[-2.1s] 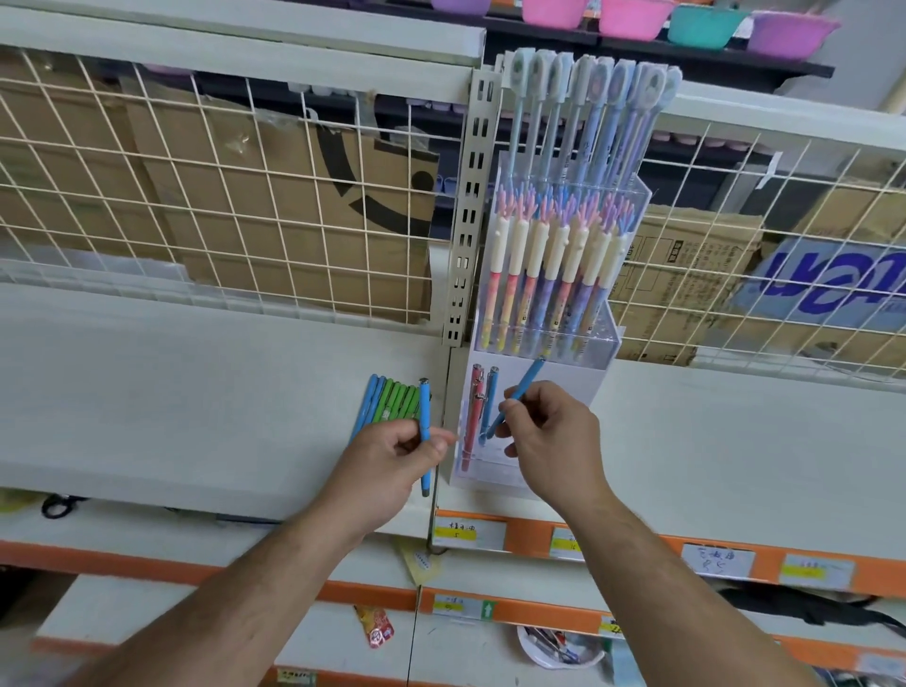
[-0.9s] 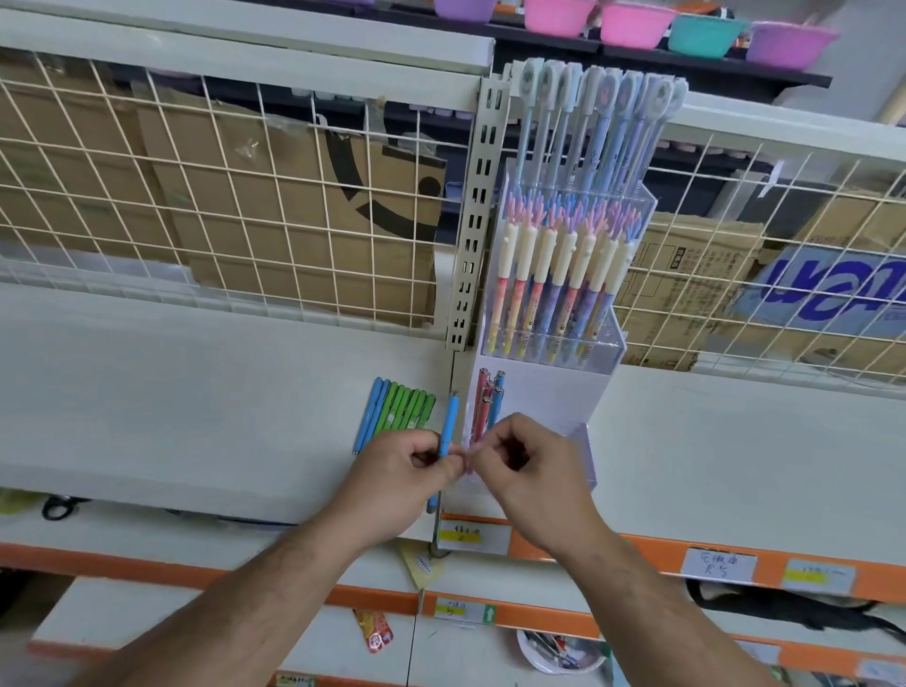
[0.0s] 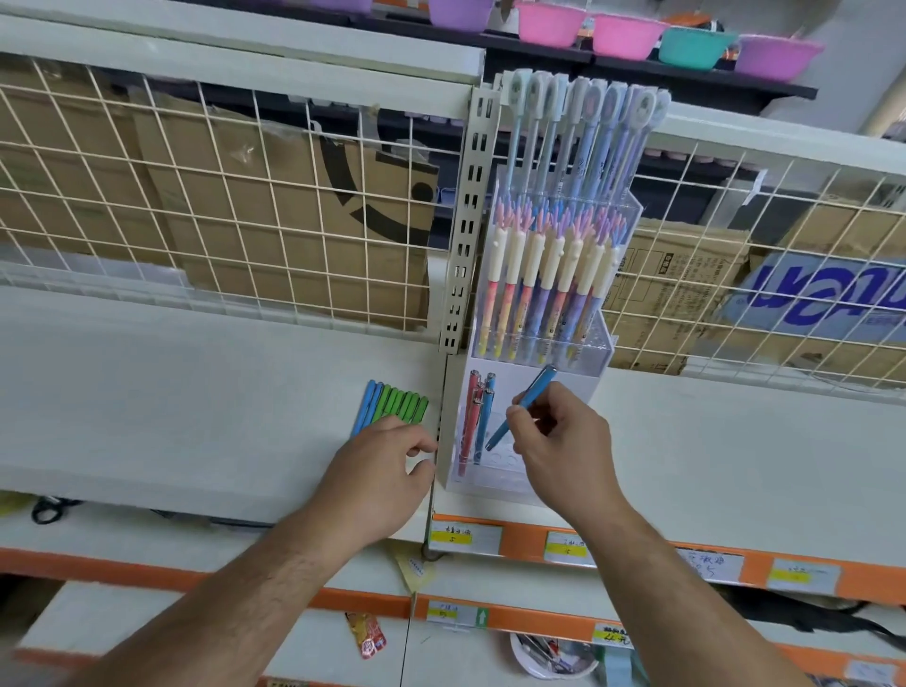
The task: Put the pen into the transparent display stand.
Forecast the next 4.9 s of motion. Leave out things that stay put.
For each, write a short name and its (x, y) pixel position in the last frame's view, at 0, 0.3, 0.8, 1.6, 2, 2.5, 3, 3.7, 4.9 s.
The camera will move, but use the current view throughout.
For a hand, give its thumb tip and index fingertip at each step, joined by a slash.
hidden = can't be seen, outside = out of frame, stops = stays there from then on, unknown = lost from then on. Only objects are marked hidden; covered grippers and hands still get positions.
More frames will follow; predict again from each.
blue pen: (520, 408) (503, 414) (490, 436) (487, 440) (486, 440) (482, 439) (485, 428) stops
blue pen: (362, 409) (362, 409) (362, 409) (362, 409) (362, 409) (362, 409) (362, 409) (362, 409) (342, 387)
blue pen: (371, 408) (371, 408) (371, 408) (371, 408) (371, 408) (371, 408) (371, 408) (371, 408) (349, 390)
green pen: (381, 407) (381, 407) (381, 407) (381, 407) (381, 407) (381, 407) (381, 407) (381, 407) (362, 397)
left hand: (432, 451)/(441, 437) (427, 469)/(434, 464) (428, 492)/(429, 489) (426, 493)/(427, 488) (424, 493)/(427, 491) (423, 493)/(427, 490) (424, 493)/(426, 486) (370, 444)/(367, 442) (341, 420)/(333, 410)
right hand: (517, 403)/(518, 410) (499, 409)/(502, 420) (487, 432)/(492, 440) (483, 437)/(493, 443) (483, 429)/(493, 434) (484, 425)/(506, 451) (482, 469)/(489, 459) (399, 484)/(400, 462) (363, 460)/(370, 461)

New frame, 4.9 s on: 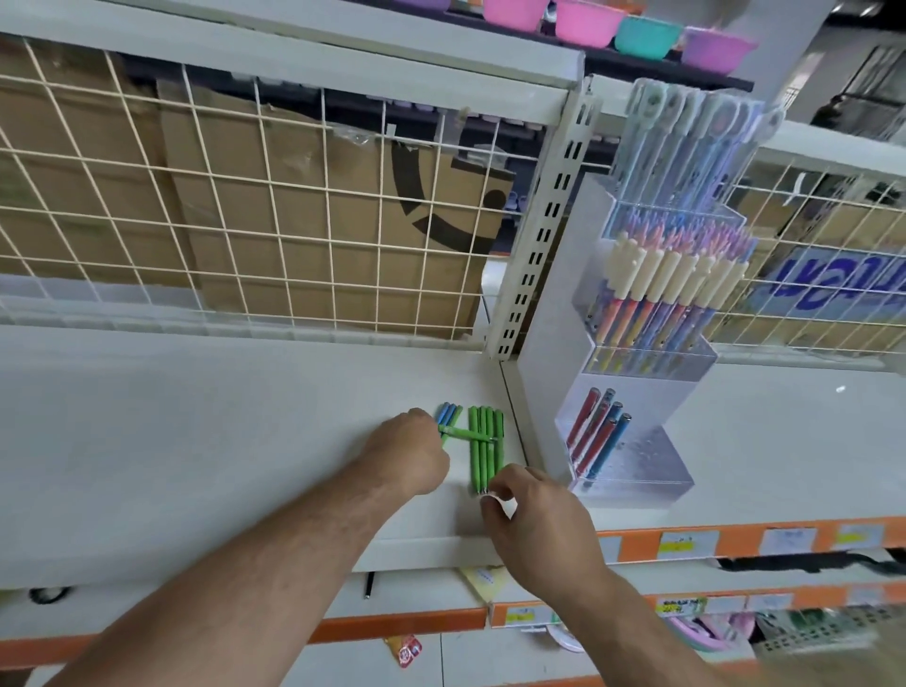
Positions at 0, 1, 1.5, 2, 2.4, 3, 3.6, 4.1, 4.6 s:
blue pen: (440, 415) (428, 425) (413, 423) (466, 427) (522, 434) (652, 465) (717, 454) (675, 410) (631, 427)
blue pen: (447, 416) (434, 425) (421, 424) (474, 425) (526, 428) (595, 452) (591, 459) (555, 444) (553, 441)
green pen: (453, 421) (444, 430) (426, 429) (488, 425) (528, 431) (602, 445) (598, 453) (561, 440) (559, 438)
green pen: (469, 435) (448, 434) (456, 427) (443, 431) stops
left hand: (429, 447)/(419, 437) (407, 462)/(411, 445) (408, 448)/(404, 454) (454, 462)/(470, 465) (499, 454)/(536, 429) (611, 493)/(608, 490) (603, 487)/(621, 485) (561, 473)/(576, 466) (558, 471)/(575, 463)
right hand: (486, 492)/(490, 490) (471, 479)/(474, 480) (467, 475)/(470, 472) (490, 447)/(478, 448) (519, 442)/(515, 463) (608, 477)/(633, 497) (683, 442)/(703, 448) (653, 396)/(661, 398) (612, 416)/(616, 416)

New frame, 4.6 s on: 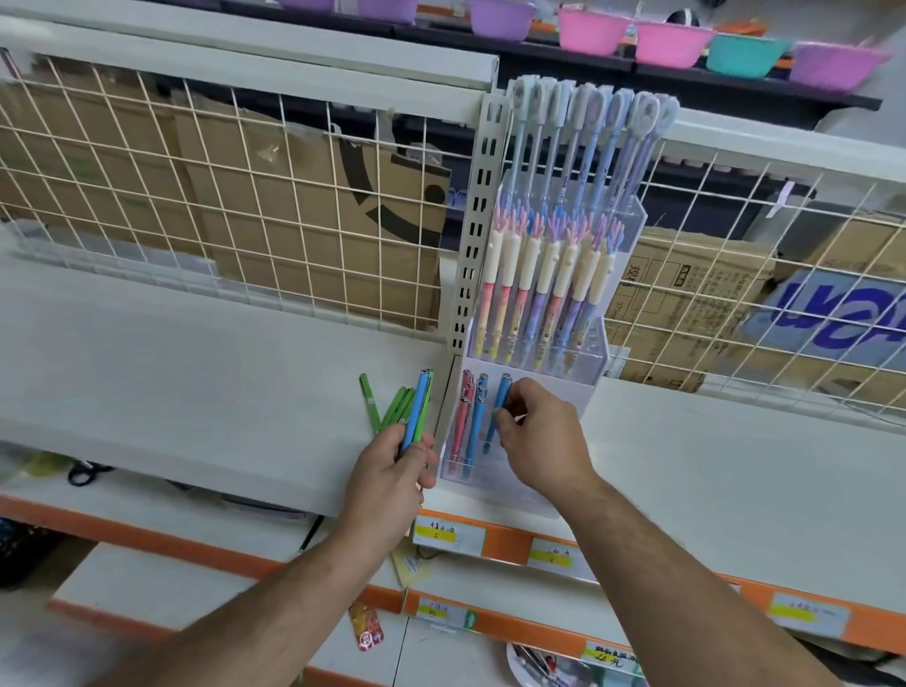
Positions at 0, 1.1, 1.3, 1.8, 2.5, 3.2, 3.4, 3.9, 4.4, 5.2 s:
blue pen: (415, 411) (466, 452) (472, 449) (526, 413) (488, 429) stops
green pen: (423, 411) (484, 420) (446, 443) (422, 436) (425, 436) (543, 423) (541, 406) (514, 415) (509, 420) (509, 413)
left hand: (416, 442)/(433, 436) (454, 478)/(482, 466) (439, 475)/(458, 478) (420, 465)/(431, 460) (424, 466)/(434, 466) (447, 474)/(463, 465) (430, 470)/(445, 460) (422, 478)/(438, 472) (428, 480)/(442, 470) (399, 483)/(410, 466)
right hand: (498, 406)/(503, 406) (457, 449)/(480, 466) (457, 460)/(469, 466) (535, 405)/(536, 406) (493, 420)/(497, 435) (544, 422)/(547, 439) (545, 405)/(543, 415) (517, 413)/(519, 429) (512, 422)/(513, 430) (440, 486)/(452, 492)

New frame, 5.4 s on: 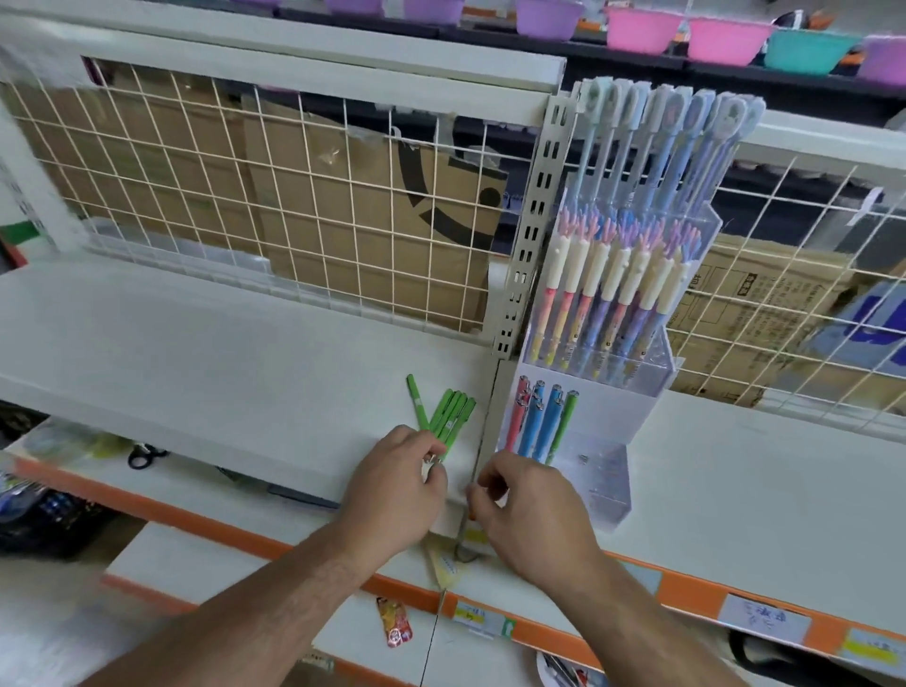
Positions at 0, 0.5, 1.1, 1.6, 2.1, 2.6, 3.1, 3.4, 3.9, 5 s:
green pen: (418, 404) (406, 389) (413, 401) (405, 398) (411, 401) hidden hidden hidden hidden hidden
green pen: (439, 412) (421, 398) (416, 403) (408, 400) (411, 402) (481, 445) (527, 468) (514, 448) (497, 444) (548, 472)
green pen: (446, 415) (446, 415) (430, 412) (422, 404) (431, 401) (495, 439) (584, 483) (624, 446) (572, 430) (564, 434)
left hand: (438, 459)/(447, 443) (430, 435)/(421, 434) (401, 427)/(394, 417) (391, 420)/(388, 416) (408, 437)/(406, 440) (468, 481)/(492, 476) (511, 502)/(535, 505) (500, 481)/(522, 482) (483, 475)/(503, 474) (517, 501)/(538, 496)
right hand: (473, 481)/(482, 489) (417, 463)/(425, 471) (410, 461)/(418, 472) (405, 461)/(411, 472) (428, 449)/(427, 454) (491, 442)/(501, 463) (585, 472)/(595, 492) (631, 439)/(628, 453) (579, 421)/(575, 425) (539, 474)/(547, 488)

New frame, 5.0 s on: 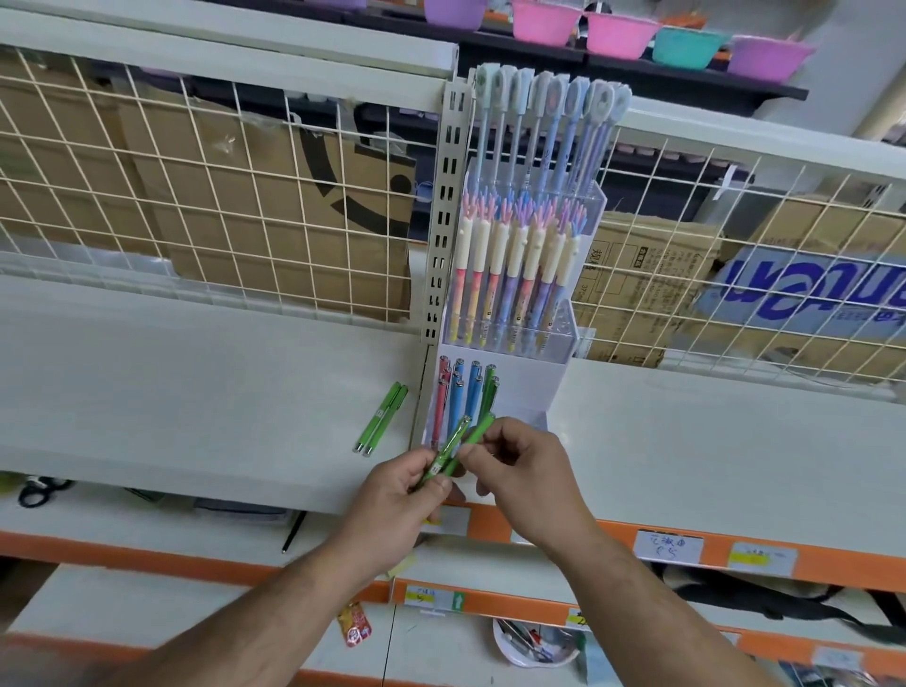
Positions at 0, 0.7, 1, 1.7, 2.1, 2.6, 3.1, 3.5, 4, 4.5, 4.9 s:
green pen: (470, 443) (497, 410) (484, 429) stops
left hand: (445, 476)/(464, 468) (415, 448)/(441, 446) (414, 450)/(439, 445) (487, 480)/(495, 481) (481, 473)/(494, 461) (418, 461)/(433, 453) (424, 464)/(438, 456) (430, 468)/(443, 459) (427, 473)/(440, 461) (392, 451)/(397, 439) (391, 432)/(364, 417)
right hand: (463, 447)/(471, 459) (503, 392)/(507, 404) (487, 413)/(490, 421) (475, 455)/(490, 472) (519, 418)/(530, 438) (515, 385)/(515, 394) (505, 400)/(514, 413) (504, 400)/(510, 413) (498, 441)/(497, 438) (436, 482)/(428, 471) (376, 469)/(377, 468)

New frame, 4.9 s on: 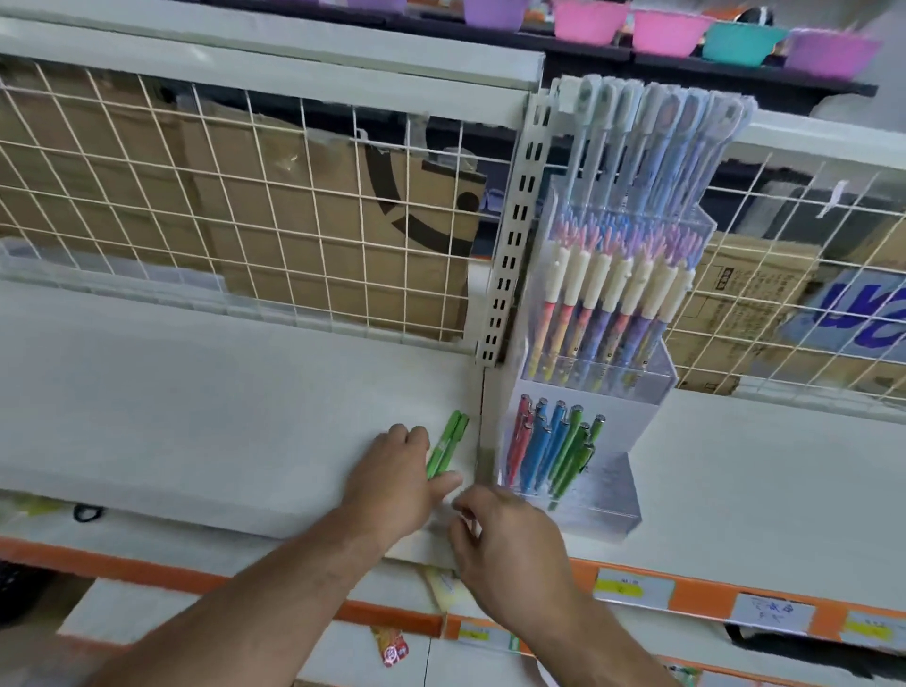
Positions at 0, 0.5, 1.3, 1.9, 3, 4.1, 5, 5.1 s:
green pen: (443, 442) (440, 432) (470, 470) (593, 521) (547, 490) (581, 503) (595, 473) (589, 475)
green pen: (452, 445) (450, 435) (486, 464) (611, 518) (607, 450) stops
left hand: (457, 468)/(425, 449) (426, 451)/(413, 444) (445, 505)/(462, 525) (585, 571)/(586, 569) (544, 527)/(549, 520) (563, 539)/(576, 533) (536, 541)/(538, 525) (534, 542)/(536, 525)
right hand: (454, 519)/(449, 514) (436, 512)/(440, 508) (482, 504)/(482, 495) (598, 533)/(622, 544) (601, 443)/(607, 450) (577, 523)/(590, 537) (598, 463)/(603, 472) (593, 468)/(594, 471)

